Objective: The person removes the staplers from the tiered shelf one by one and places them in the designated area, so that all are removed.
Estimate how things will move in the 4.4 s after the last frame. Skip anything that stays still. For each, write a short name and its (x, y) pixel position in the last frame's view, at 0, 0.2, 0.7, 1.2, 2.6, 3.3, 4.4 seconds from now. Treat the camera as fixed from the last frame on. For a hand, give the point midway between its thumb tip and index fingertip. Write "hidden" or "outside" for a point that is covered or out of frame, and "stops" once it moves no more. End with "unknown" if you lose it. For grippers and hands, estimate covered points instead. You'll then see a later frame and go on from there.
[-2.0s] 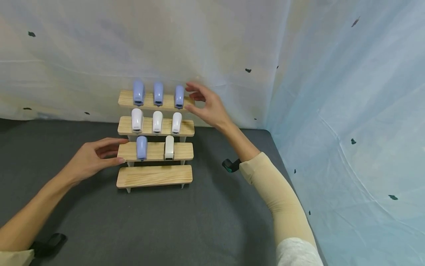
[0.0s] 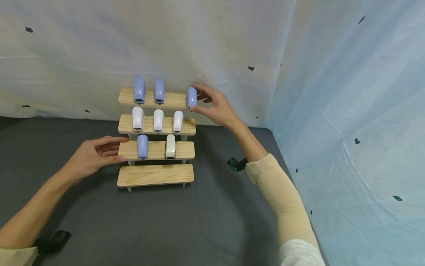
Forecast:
small blue stapler: (192, 98) (196, 99) (206, 106) (212, 112) (216, 126) (217, 132) (216, 134)
right hand: (187, 97) (192, 98) (202, 105) (209, 113) (214, 126) (214, 132) (214, 133)

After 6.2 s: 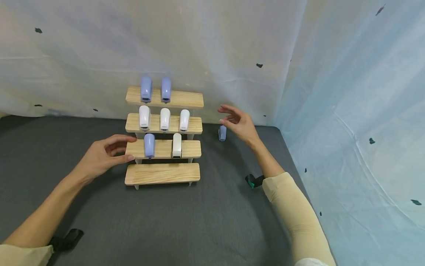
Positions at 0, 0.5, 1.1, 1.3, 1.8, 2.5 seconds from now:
right hand: (218, 114) (210, 108) (199, 99) (195, 97) (187, 89) (174, 86)

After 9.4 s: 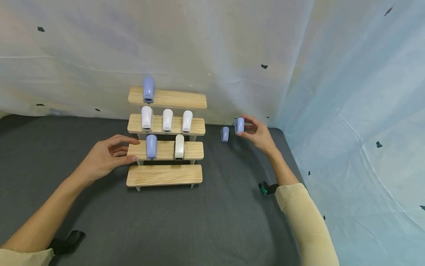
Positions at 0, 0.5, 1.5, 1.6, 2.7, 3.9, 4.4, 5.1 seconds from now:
small blue stapler: (240, 126) (239, 131) (235, 134) (235, 134) (234, 135) stops
right hand: (238, 125) (237, 130) (233, 133) (233, 133) (235, 132) (227, 119) (220, 113) (201, 101)

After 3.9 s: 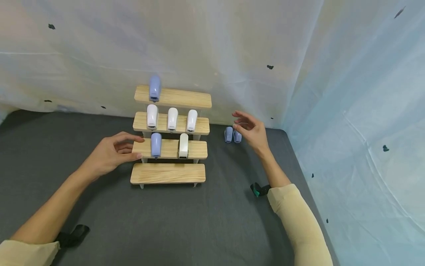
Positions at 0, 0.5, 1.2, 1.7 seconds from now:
right hand: (232, 119) (225, 113) (206, 101) (189, 97)

